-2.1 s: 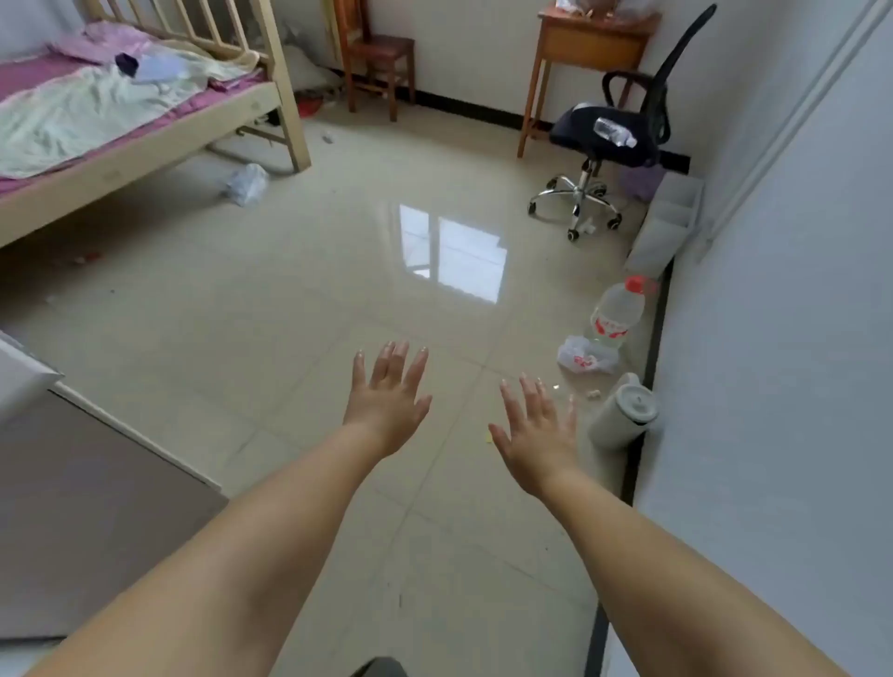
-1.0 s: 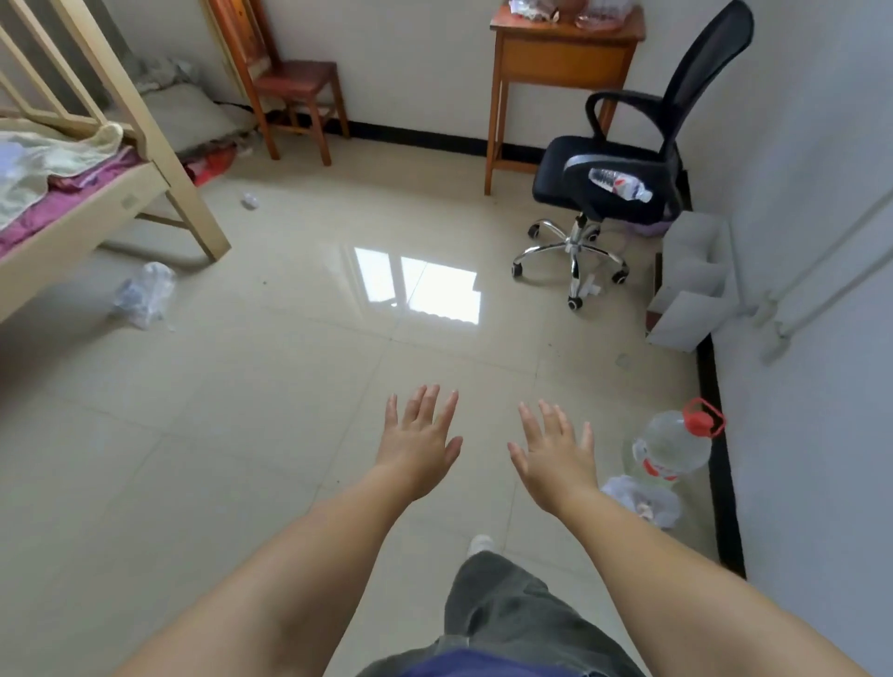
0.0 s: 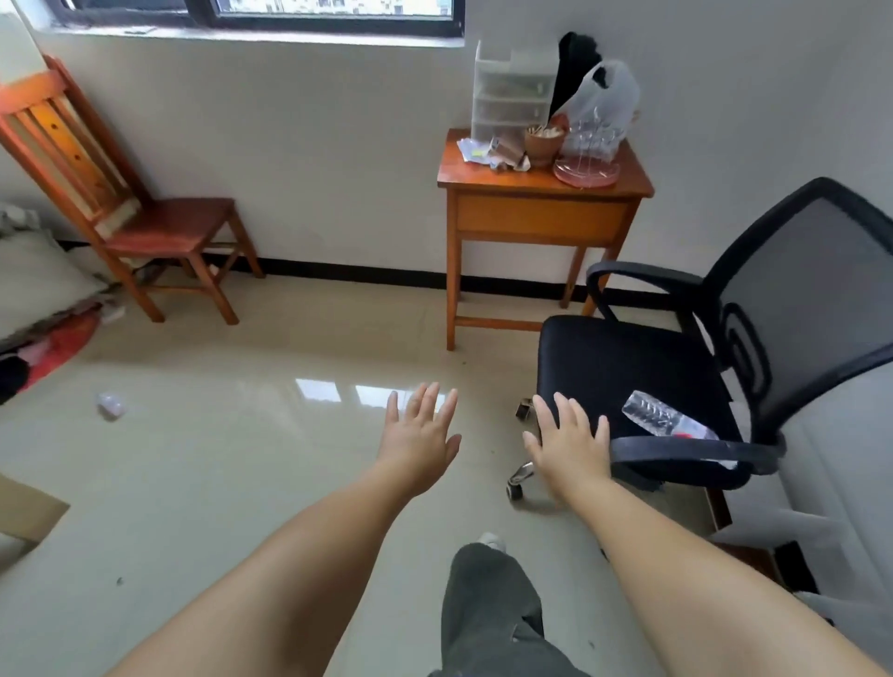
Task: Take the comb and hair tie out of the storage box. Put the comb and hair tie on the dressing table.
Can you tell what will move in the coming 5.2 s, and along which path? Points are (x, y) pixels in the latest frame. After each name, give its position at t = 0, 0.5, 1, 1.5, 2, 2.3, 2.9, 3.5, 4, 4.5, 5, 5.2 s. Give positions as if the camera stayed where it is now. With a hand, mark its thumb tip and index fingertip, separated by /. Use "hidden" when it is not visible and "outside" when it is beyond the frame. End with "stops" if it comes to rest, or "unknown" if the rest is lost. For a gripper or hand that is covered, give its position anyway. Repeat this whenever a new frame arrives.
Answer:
translucent plastic drawer: (512, 87) (512, 87) (512, 87) (515, 92) (514, 104) (515, 111) (515, 111) (515, 111) (515, 111) (515, 111) hidden hidden
pair of teal combs: hidden hidden hidden hidden (508, 77) (508, 77) (509, 102) (508, 100) (513, 91) (435, 79) (184, 235) (67, 338)
patterned scrunchie hair tie: hidden hidden hidden hidden (493, 95) (493, 95) (497, 98) (501, 101) (492, 92) (405, 86) (174, 281) (70, 403)
left hand: (456, 429)/(450, 386) (458, 225)/(450, 205) (477, 101)/(473, 86) (481, 70)/(482, 74) (483, 67)/(487, 72) (481, 68)/(483, 60) (495, 103)/(496, 103) (496, 103)/(496, 100) (492, 92)/(493, 96) (403, 93)/(409, 88) (165, 297)/(168, 291) (65, 428)/(63, 414)
right hand: (528, 430)/(538, 394) (502, 224)/(507, 209) (508, 113)/(516, 117) (511, 96)/(510, 90) (511, 121)/(511, 109) (507, 118)/(499, 117) (519, 106)/(526, 101) (523, 109)/(523, 105) (520, 96)/(522, 100) (442, 90)/(444, 94) (202, 247)/(204, 255) (97, 346)/(95, 359)

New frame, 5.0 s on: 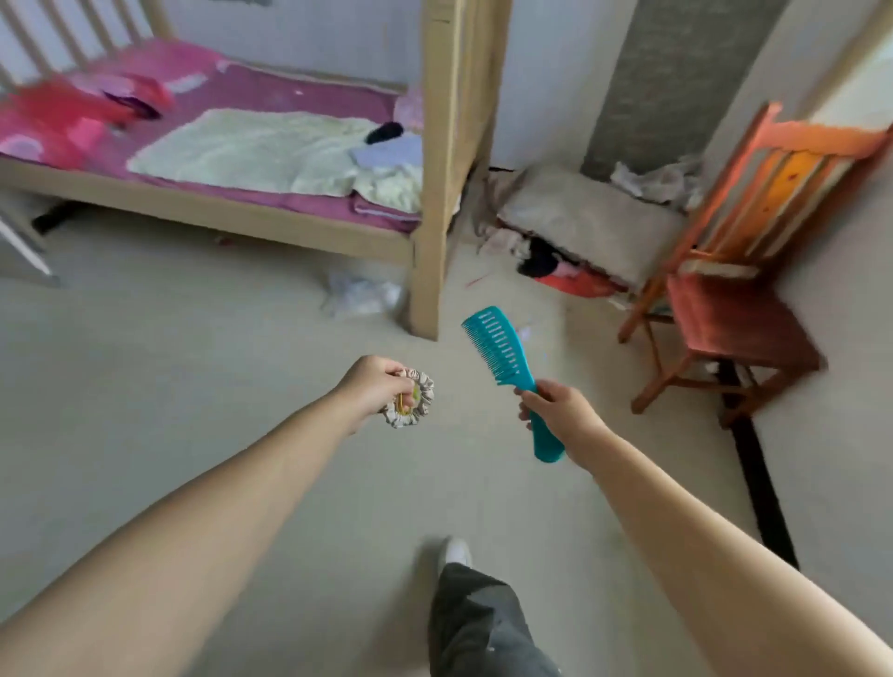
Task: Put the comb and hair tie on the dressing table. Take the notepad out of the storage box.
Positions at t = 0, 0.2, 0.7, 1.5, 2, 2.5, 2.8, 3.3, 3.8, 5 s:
pair of teal combs: (515, 377) (353, 326) (44, 264) outside outside outside outside outside outside hidden
patterned scrunchie hair tie: (407, 398) (255, 363) outside outside outside outside outside outside outside hidden
left hand: (406, 390)/(415, 390) (261, 362)/(265, 357) outside outside outside outside outside outside outside outside
right hand: (523, 398)/(516, 402) (370, 346)/(362, 348) (78, 279)/(73, 285) outside outside outside outside outside outside outside

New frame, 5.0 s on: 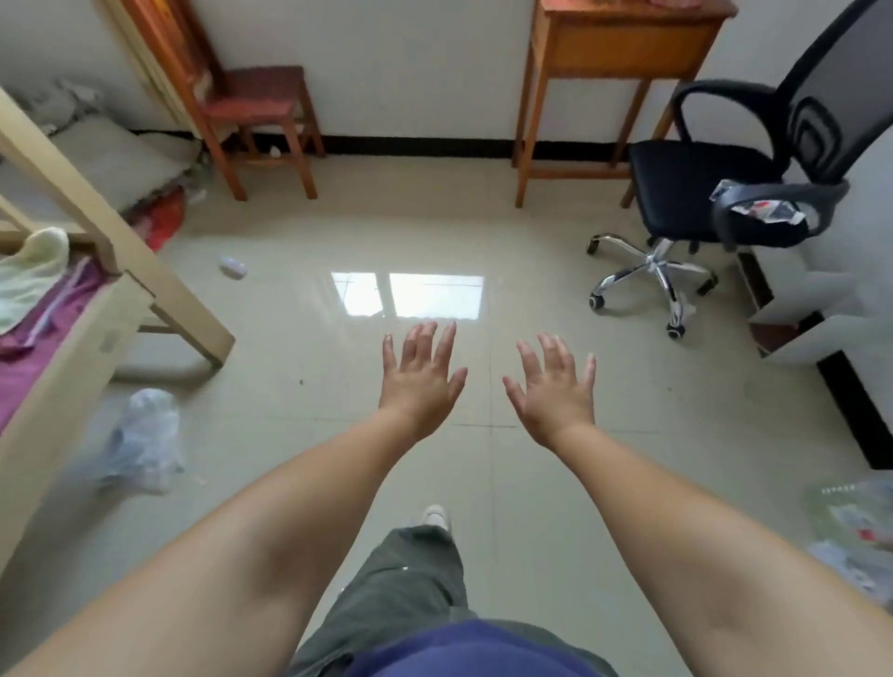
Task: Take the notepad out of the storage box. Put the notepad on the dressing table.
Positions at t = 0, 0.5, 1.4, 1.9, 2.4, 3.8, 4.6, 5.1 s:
green cartoon notepad: hidden outside outside outside outside outside (478, 30) (548, 124)
left hand: (461, 366)/(446, 320) (578, 165)/(574, 140) outside outside outside outside (487, 27)/(486, 24) (585, 119)/(576, 129)
right hand: (510, 377)/(523, 341) (620, 184)/(635, 167) outside outside outside outside (480, 2)/(478, 8) (525, 101)/(527, 110)

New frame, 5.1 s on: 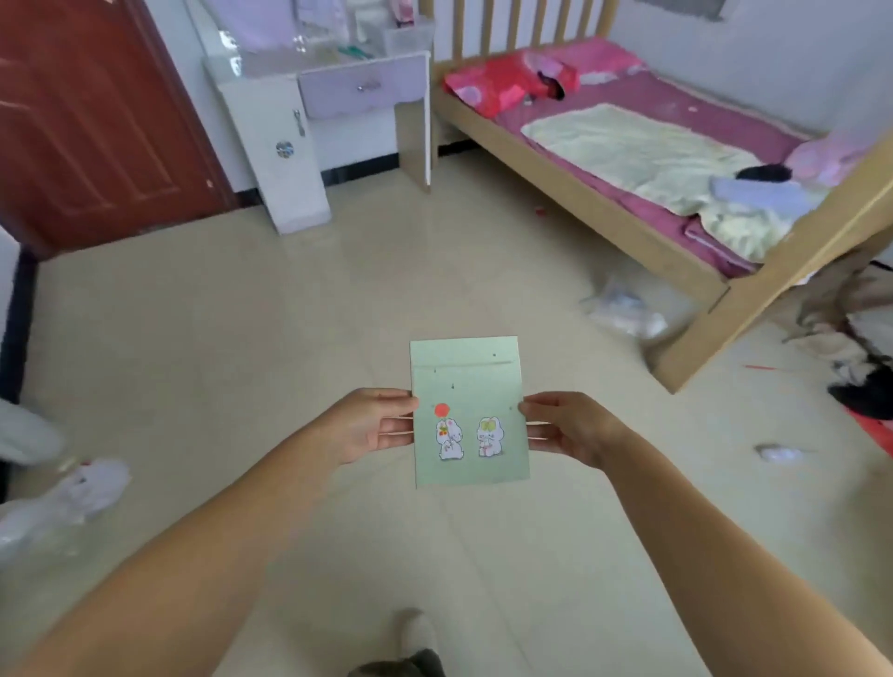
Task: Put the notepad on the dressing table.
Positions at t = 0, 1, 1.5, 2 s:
green cartoon notepad: (469, 410) (340, 144) (318, 85) (297, 46)
left hand: (418, 405)/(425, 400) (312, 156)/(316, 155) (297, 92)/(300, 94) (281, 56)/(282, 59)
right hand: (517, 409)/(508, 408) (363, 145)/(362, 148) (338, 86)/(336, 90) (314, 48)/(312, 51)

